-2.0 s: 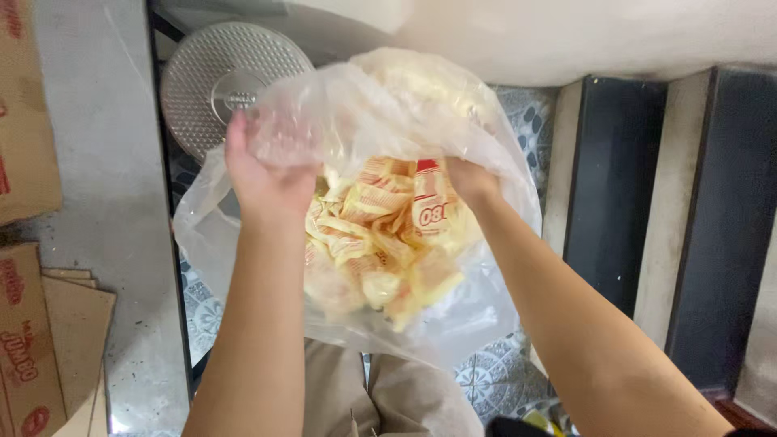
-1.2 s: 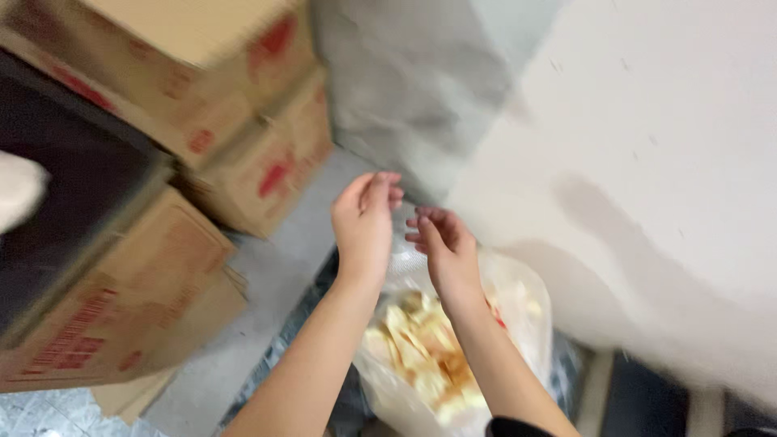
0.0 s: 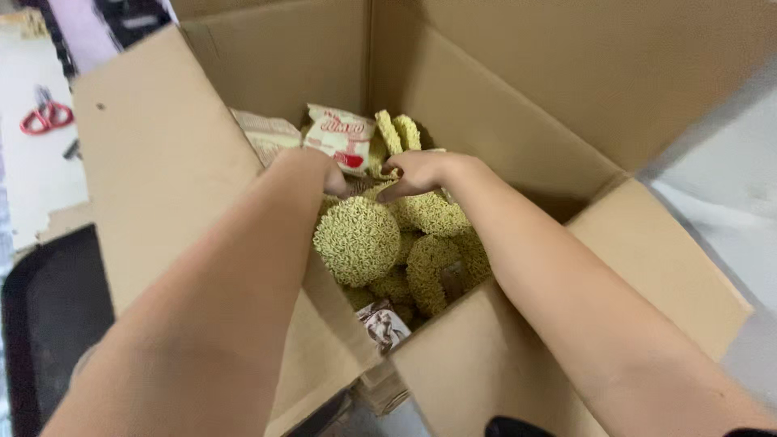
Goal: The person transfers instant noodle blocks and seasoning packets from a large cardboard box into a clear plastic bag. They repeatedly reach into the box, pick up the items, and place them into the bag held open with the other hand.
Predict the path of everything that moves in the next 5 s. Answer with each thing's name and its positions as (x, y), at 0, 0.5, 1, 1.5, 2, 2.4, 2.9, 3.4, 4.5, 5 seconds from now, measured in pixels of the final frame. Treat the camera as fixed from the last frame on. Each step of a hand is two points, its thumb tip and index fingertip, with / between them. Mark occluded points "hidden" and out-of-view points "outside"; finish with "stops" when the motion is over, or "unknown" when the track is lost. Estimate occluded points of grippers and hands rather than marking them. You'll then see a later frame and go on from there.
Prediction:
round noodle block: (358, 240) (355, 264) (364, 192) (346, 182) hidden hidden hidden hidden hidden hidden
silver seasoning packet: (384, 325) (384, 325) (384, 325) (384, 325) (384, 325) (384, 325) (384, 325) (384, 325) (402, 313) hidden
left hand: (337, 204)/(326, 192) (361, 241)/(343, 220) (355, 172)/(334, 155) (334, 147)/(315, 118) (338, 171)/(335, 166) (351, 167)/(343, 163) (351, 167)/(341, 160) (334, 144)/(335, 141) (344, 159)/(344, 152) (355, 157)/(350, 153)
right hand: (383, 207)/(391, 179) (387, 247)/(382, 229) (404, 159)/(402, 148) (405, 302)/(352, 281) (423, 277)/(373, 263) (396, 260)/(382, 222) (399, 201)/(411, 157) (404, 111)/(410, 124) (396, 334)/(378, 322) (402, 344)/(390, 333)

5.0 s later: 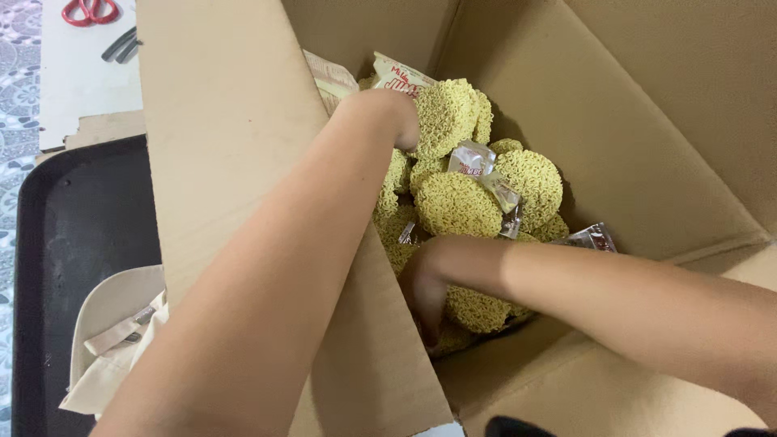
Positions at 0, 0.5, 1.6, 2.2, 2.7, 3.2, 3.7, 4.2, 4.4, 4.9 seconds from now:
silver seasoning packet: hidden hidden hidden hidden hidden hidden (414, 186) (417, 166) (415, 165) (407, 169)
left hand: (397, 140)/(392, 133) (397, 143)/(392, 135) (408, 154)/(391, 129) (410, 150)/(396, 128) (408, 145)/(397, 127) (402, 145)/(393, 132) (399, 140)/(392, 134) (411, 148)/(391, 134) (413, 147)/(393, 136) (424, 142)/(402, 131)
right hand: (410, 342)/(398, 326) (402, 320)/(396, 307) (405, 299)/(373, 249) (406, 291)/(394, 226) (426, 307)/(388, 249) (429, 262)/(445, 256) (426, 184)/(423, 176) (404, 278)/(414, 265) (406, 281)/(419, 268) (425, 298)/(439, 278)

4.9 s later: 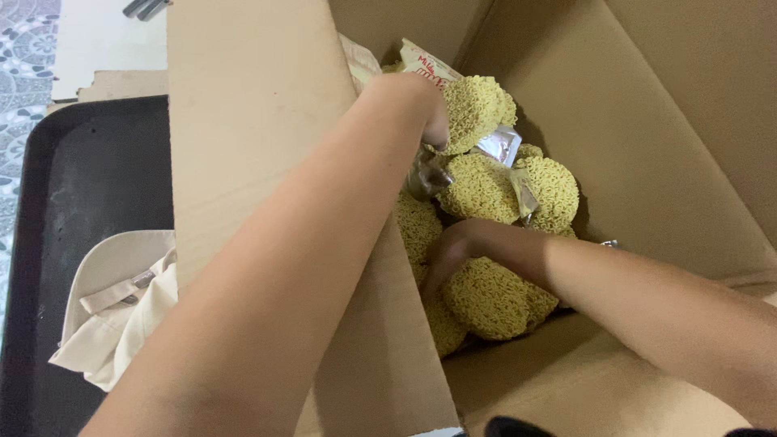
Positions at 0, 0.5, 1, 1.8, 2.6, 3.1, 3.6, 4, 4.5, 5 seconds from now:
round noodle block: (442, 318) (440, 308) (451, 236) (437, 169) (433, 143) (424, 150) (420, 158) (445, 172) (455, 261) (429, 312)
torn noodle package: hidden hidden (445, 327) (445, 327) (464, 330) (429, 275) (506, 65) (482, 97) stops
left hand: (442, 144)/(421, 130) (447, 146)/(424, 131) (443, 154)/(418, 135) (431, 155)/(411, 123) (424, 133)/(411, 110) (421, 141)/(408, 112) (416, 134)/(399, 105) (440, 145)/(413, 119) (447, 236)/(426, 207) (425, 191)/(414, 165)
right hand: (422, 301)/(437, 281) (409, 290)/(411, 272) (436, 223)/(432, 161) (443, 237)/(446, 227) (404, 348)/(401, 322) (441, 234)/(426, 222) (564, 43)/(590, 26) (499, 156)/(507, 139) (458, 247)/(433, 197) (424, 306)/(414, 252)

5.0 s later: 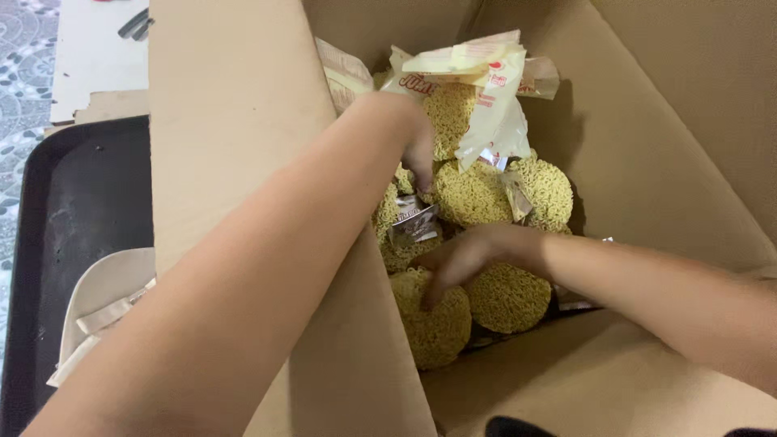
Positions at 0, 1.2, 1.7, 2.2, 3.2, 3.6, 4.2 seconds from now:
round noodle block: (408, 249) (408, 249) (411, 236) (410, 225) (427, 316) stops
left hand: (420, 194)/(409, 167) (434, 182)/(415, 157) (431, 177)/(414, 157) (430, 178)/(409, 161) (427, 179)/(399, 172) (432, 176)/(407, 171) (434, 177)/(402, 171)
right hand: (425, 313)/(414, 257) (405, 280)/(413, 272) (419, 232)/(426, 252) (425, 209)/(424, 218) (475, 332)/(426, 259) (451, 310)/(406, 258) (432, 276)/(410, 247)

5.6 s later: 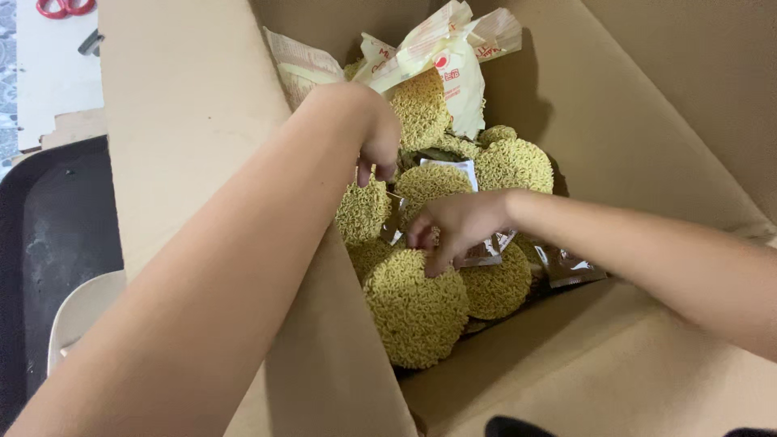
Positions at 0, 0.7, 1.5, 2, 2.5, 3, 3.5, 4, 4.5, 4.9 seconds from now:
round noodle block: (515, 170) (529, 191) (521, 167) (429, 274) (420, 307) (426, 300) (426, 300) (426, 300) (426, 300) hidden
round noodle block: (495, 283) (495, 283) (495, 283) (495, 283) (495, 283) (495, 283) (501, 280) (537, 194) (428, 271) (431, 303)
left hand: (381, 181)/(369, 183) (393, 168)/(367, 169) (398, 167)/(369, 171) (375, 138)/(368, 159) (393, 156)/(366, 166) (394, 155)/(366, 166) (399, 149)/(373, 158) (399, 154)/(375, 162) (405, 144)/(375, 156) (406, 151)/(377, 159)
right hand: (425, 281)/(415, 258) (477, 219)/(480, 218) (523, 161)/(531, 132) (442, 239)/(408, 209) (437, 278)/(393, 249) (526, 255)/(537, 254) (508, 265)/(514, 261) (546, 171)/(553, 156) (465, 230)/(435, 207) (432, 214)/(417, 214)

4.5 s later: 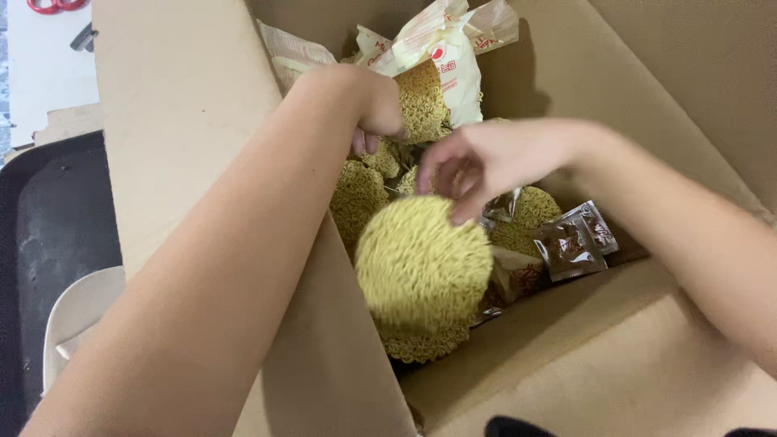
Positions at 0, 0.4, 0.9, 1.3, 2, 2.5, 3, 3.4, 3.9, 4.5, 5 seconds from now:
round noodle block: (422, 265) (426, 297) (426, 297) (426, 297) hidden hidden hidden hidden hidden hidden hidden
round noodle block: (415, 182) (415, 182) (437, 205) (479, 156) (434, 295) stops
empty Jumbo noodle wrapper: (515, 274) (515, 274) (515, 274) (515, 274) (515, 274) (527, 263) (470, 170) (446, 96) (420, 42) (397, 83) (383, 114)
round noodle block: (526, 221) (526, 221) (526, 221) (526, 221) (526, 221) (526, 221) (526, 221) (526, 221) (526, 221) (502, 220) (460, 166)
left hand: (400, 138)/(370, 150) (402, 144)/(373, 153) (398, 147)/(369, 156) (391, 95)/(382, 104) (405, 130)/(376, 143) (398, 134)/(377, 143) (426, 146)/(385, 141) (437, 116)/(431, 100) (403, 32)/(397, 12) (413, 40)/(385, 33) (390, 69)/(376, 32)
right hand: (460, 224)/(430, 201) (428, 208)/(413, 208) (459, 203)/(469, 172) (512, 134)/(503, 117) (442, 205)/(428, 206) (501, 269)/(502, 265) (502, 122)/(486, 128) (522, 30)/(503, 51) (482, 167)/(490, 162) (510, 226)/(479, 209) (476, 150)/(485, 127)

